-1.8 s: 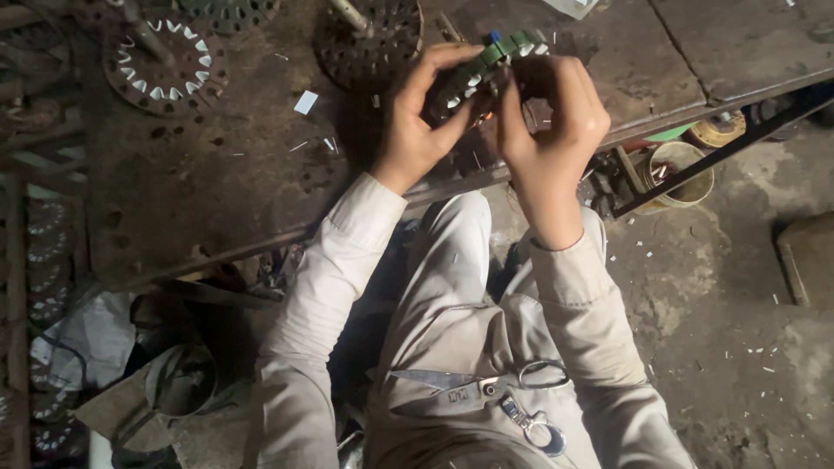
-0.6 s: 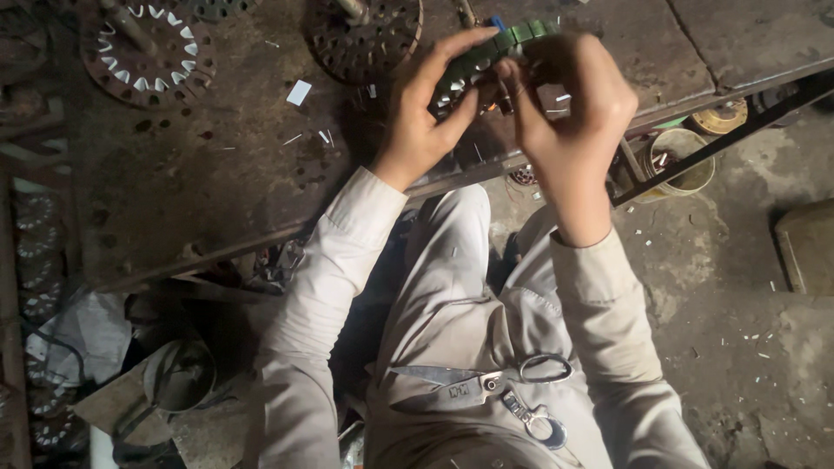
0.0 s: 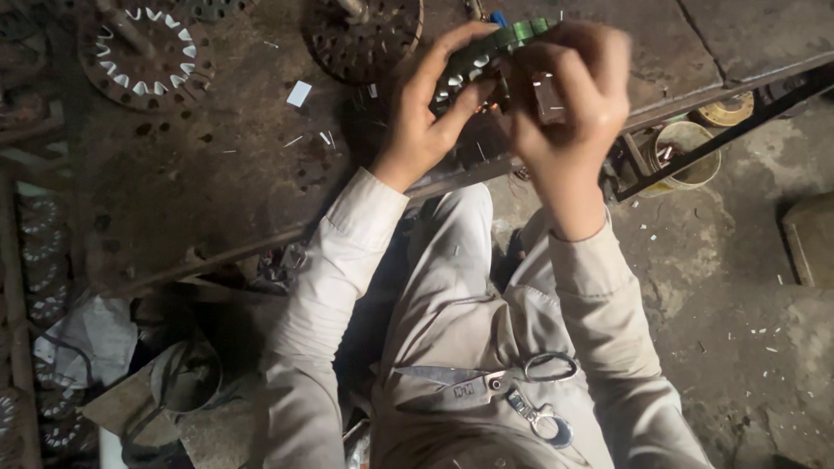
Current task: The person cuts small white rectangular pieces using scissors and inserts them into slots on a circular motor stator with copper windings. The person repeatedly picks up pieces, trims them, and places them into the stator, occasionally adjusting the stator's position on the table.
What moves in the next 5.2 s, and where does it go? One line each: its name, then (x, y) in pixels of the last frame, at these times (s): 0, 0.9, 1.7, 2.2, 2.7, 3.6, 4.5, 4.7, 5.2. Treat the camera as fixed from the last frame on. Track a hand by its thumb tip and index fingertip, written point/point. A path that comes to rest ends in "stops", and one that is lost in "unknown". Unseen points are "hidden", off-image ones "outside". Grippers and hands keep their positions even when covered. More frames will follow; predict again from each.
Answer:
green motor stator with copper windings and shaft: (495, 59) (479, 74) (493, 79) (492, 93) (500, 95) (496, 66) (488, 81) (490, 83) (489, 92)
blue-handled screwdriver: (499, 20) (499, 20) (499, 20) (499, 20) (499, 20) (499, 20) (499, 20) (499, 20) (556, 18)
left hand: (485, 85)/(482, 32) (482, 89)/(469, 51) (492, 97)/(484, 58) (492, 118)/(486, 71) (501, 114)/(500, 70) (448, 57)/(456, 43) (434, 60)/(436, 45) (435, 61)/(431, 47) (444, 47)/(460, 44)
right hand: (520, 72)/(536, 46) (500, 74)/(514, 51) (515, 83)/(527, 69) (510, 95)/(528, 80) (514, 101)/(534, 91) (539, 48)/(557, 30) (555, 84)/(555, 53) (532, 99)/(543, 69) (593, 60)/(603, 32)

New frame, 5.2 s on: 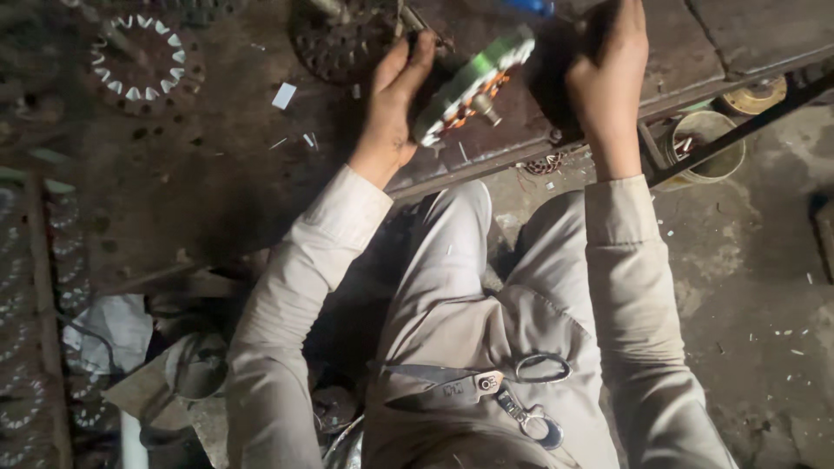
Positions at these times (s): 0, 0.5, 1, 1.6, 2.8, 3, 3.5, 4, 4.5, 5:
green motor stator with copper windings and shaft: (474, 86) (500, 55) (490, 58) (488, 57) (477, 56) stops
blue-handled screwdriver: (540, 7) outside hidden hidden hidden hidden hidden hidden hidden hidden
left hand: (424, 42)/(444, 37) (495, 18)/(482, 14) (494, 24)/(489, 9) (485, 26)/(488, 10) (460, 34)/outside (449, 67)/(442, 6) (397, 73)/(395, 55) (405, 93)/(388, 59) (430, 101)/(433, 69) (328, 67)/(347, 60)
right hand: (589, 48)/(598, 18) (627, 10)/(626, 14) (609, 17)/(611, 5) (574, 46)/(583, 37) (539, 52)/(547, 46) (535, 56)/(544, 46) (536, 55)/(551, 54) (530, 57)/(551, 59) (531, 61)/(550, 61) (531, 52)/(554, 57)

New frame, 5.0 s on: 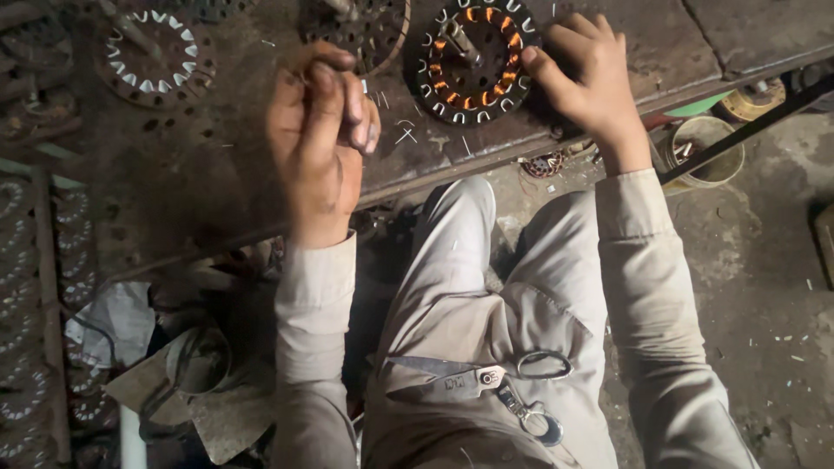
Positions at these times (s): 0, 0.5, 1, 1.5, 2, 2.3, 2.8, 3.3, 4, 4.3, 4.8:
left hand: (324, 71)/(343, 65) (504, 169)/(528, 140) (459, 98)/(458, 94) (484, 84)/(480, 81) (411, 124)/(418, 119) (512, 163)/(535, 117) (460, 122)/(455, 102) (447, 119)/(442, 117) unknown
right hand: (532, 59)/(556, 65) (533, 59)/(558, 64) (529, 64)/(549, 68) (527, 66)/(533, 73) (522, 68)/(535, 76) (518, 72)/(530, 80) (528, 68)/(529, 68) (526, 73)/(529, 75) (534, 73)/(547, 83) (530, 78)/(541, 85) (526, 80)/(536, 82)

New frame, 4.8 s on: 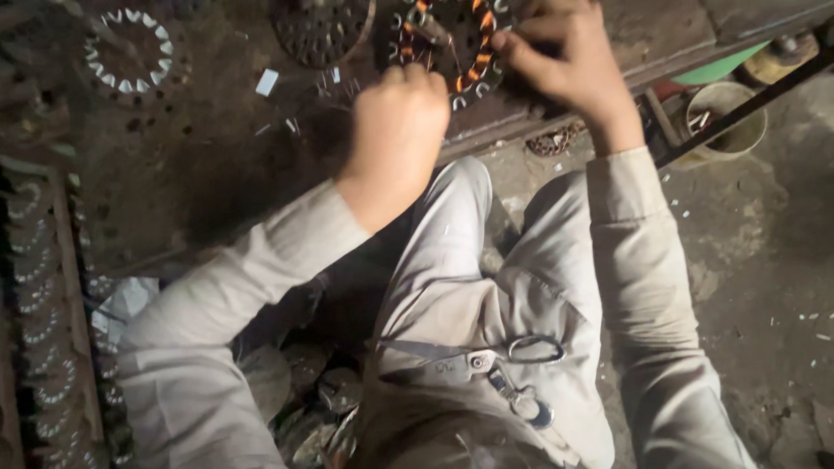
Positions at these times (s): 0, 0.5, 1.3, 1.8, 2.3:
left hand: (427, 101)/(425, 97) (364, 60)/(360, 61) (406, 33)/(405, 33) (463, 82)/(458, 67) unknown
right hand: (503, 49)/(517, 48) (500, 53)/(518, 58) (509, 55)/(523, 53) (521, 51)/(519, 50) (507, 59)/(530, 71)

